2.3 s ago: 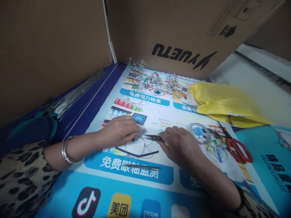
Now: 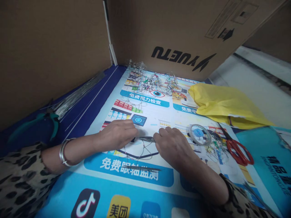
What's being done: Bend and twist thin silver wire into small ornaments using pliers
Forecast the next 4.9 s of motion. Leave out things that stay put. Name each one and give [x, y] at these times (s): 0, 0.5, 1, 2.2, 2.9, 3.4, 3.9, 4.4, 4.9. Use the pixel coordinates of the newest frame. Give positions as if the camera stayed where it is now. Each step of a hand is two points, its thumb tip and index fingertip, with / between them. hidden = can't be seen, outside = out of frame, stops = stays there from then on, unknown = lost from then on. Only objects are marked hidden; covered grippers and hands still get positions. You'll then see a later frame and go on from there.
silver wire flower ornament: [138, 145] [138, 145] [138, 145] [139, 145] [137, 144] [138, 143] [137, 143] [137, 144] [136, 150]
left hand: [135, 135]/[137, 137] [135, 134]/[138, 136] [135, 134]/[136, 137] [134, 135]/[135, 137] [138, 132]/[140, 132] [130, 134]/[139, 130] [127, 149]/[134, 130] [124, 144]/[130, 129] [123, 152]/[134, 143]
right hand: [159, 139]/[158, 142] [158, 140]/[158, 142] [159, 140]/[158, 142] [161, 142]/[161, 143] [159, 140]/[158, 142] [160, 136]/[154, 133] [159, 139]/[155, 139] [162, 140]/[157, 137] [151, 147]/[146, 140]

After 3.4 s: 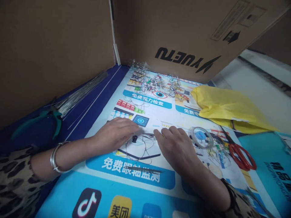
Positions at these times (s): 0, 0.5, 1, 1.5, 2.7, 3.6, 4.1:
yellow-handled needle-nose pliers: [155, 137] [152, 138] [157, 140] [155, 146] [155, 143] [153, 154] [153, 151]
silver wire flower ornament: [140, 144] [139, 144] [139, 144] [138, 151] [135, 141] stops
left hand: [133, 134]/[141, 131] [129, 150]/[136, 131] [126, 145]/[133, 129] [125, 153]/[137, 144] [125, 149]/[130, 129] [123, 126]/[124, 124] [121, 125]/[123, 127]
right hand: [162, 138]/[156, 134] [161, 141]/[157, 141] [164, 142]/[159, 139] [153, 148]/[148, 141] [153, 147]/[149, 137] [153, 155]/[144, 148] [153, 154]/[145, 147]

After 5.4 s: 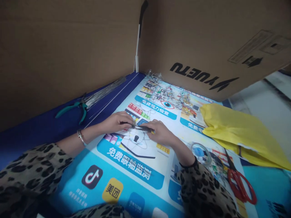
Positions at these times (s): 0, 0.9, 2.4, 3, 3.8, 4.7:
yellow-handled needle-nose pliers: [149, 130] [150, 130] [154, 141] [154, 139] [151, 129] [151, 129]
left hand: [132, 126]/[136, 126] [131, 126]/[132, 128] [132, 144]/[146, 131] [133, 143]/[143, 127] [133, 125]/[138, 124] [128, 132]/[140, 129]
right hand: [149, 132]/[139, 126] [146, 134]/[143, 129] [146, 143]/[148, 138] [150, 141]/[150, 137] [153, 131]/[153, 129] [156, 134]/[154, 130]

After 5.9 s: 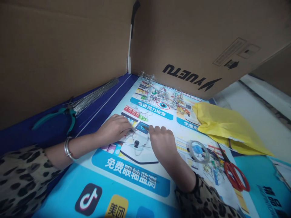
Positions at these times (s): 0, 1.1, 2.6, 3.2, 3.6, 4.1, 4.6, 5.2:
yellow-handled needle-nose pliers: [149, 130] [153, 130] [154, 129] [156, 130] [151, 137] [151, 137] [153, 135] [161, 138]
silver wire flower ornament: [139, 141] [140, 140] [145, 141] [147, 144] [146, 145] [144, 146] [144, 146] [146, 145]
left hand: [130, 129]/[132, 130] [129, 126]/[133, 126] [130, 145]/[137, 148] [134, 144]/[138, 146] [135, 146]/[140, 146] [133, 144]/[137, 146] [134, 145]/[136, 146] [138, 144]/[146, 138]
right hand: [155, 135]/[152, 131] [157, 133]/[156, 129] [160, 132]/[158, 133] [160, 133]/[160, 134] [155, 136]/[154, 137] [157, 140]/[155, 141] [159, 139]/[156, 138] [167, 141]/[165, 141]

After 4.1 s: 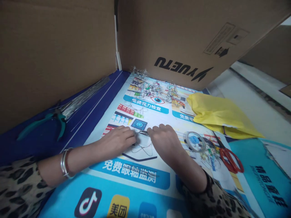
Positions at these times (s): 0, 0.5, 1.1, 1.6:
yellow-handled needle-nose pliers: [148, 133] [149, 131] [158, 133] [164, 126]
left hand: [130, 143]/[134, 143] [131, 143]/[134, 144] [135, 142]/[142, 135] [131, 133]/[137, 123]
right hand: [154, 136]/[152, 137] [156, 134]/[152, 134] [164, 135]/[162, 135] [161, 128]/[162, 125]

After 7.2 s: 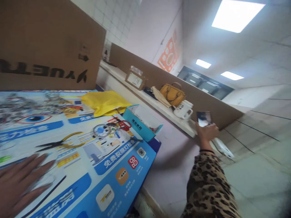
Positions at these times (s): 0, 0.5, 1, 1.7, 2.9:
yellow-handled needle-nose pliers: [61, 143] [61, 143] [61, 143] [62, 142] [53, 157]
silver wire flower ornament: hidden hidden hidden [23, 187] [29, 182]

